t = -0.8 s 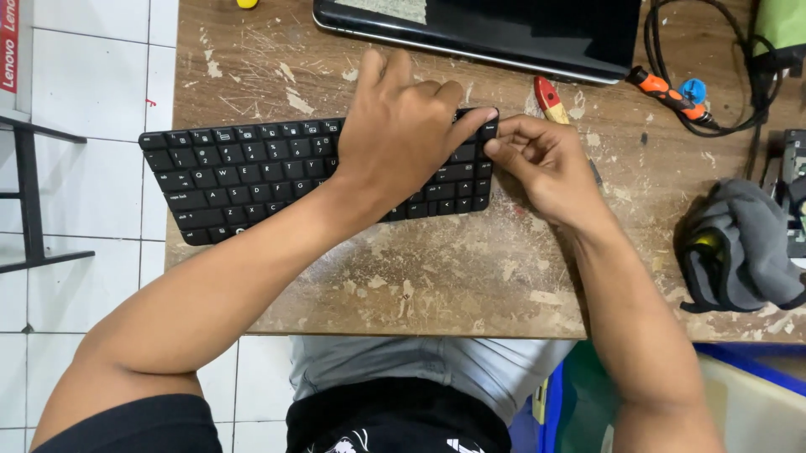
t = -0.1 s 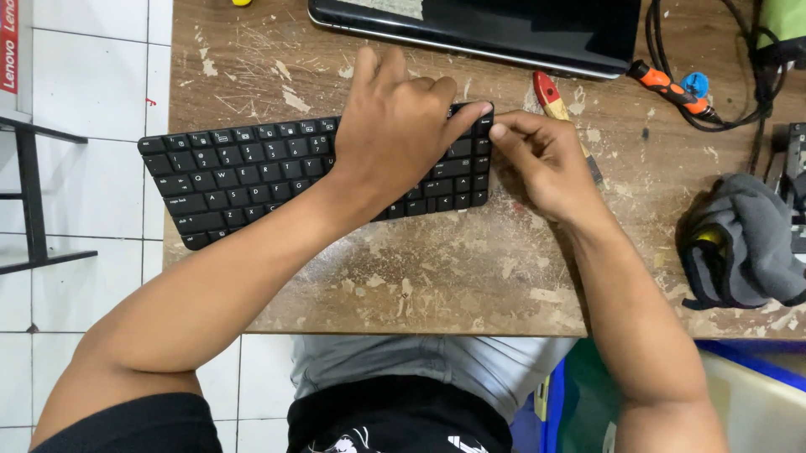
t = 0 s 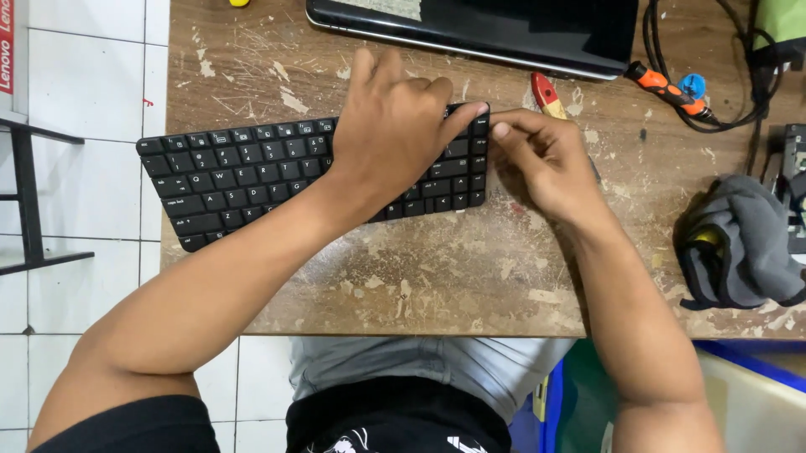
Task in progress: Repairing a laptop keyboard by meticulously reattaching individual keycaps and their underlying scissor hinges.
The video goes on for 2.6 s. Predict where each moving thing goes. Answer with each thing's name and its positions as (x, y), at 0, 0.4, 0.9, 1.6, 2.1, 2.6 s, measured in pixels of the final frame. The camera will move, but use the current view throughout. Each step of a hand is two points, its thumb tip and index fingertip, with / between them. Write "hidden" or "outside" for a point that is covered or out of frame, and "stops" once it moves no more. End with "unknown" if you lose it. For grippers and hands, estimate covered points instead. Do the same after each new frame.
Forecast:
small black keycap: (479, 146) (476, 144) (475, 144) (509, 144) (530, 154) (510, 148)
left hand: (484, 109)/(422, 106) (479, 107)/(420, 109) (479, 111)/(424, 110) (501, 111)/(441, 101) (508, 110)/(446, 104) (508, 108)/(442, 109)
right hand: (495, 128)/(473, 130) (470, 159)/(486, 139) (469, 157)/(484, 145) (507, 160)/(506, 137) (525, 165)/(542, 157) (500, 148)/(516, 150)

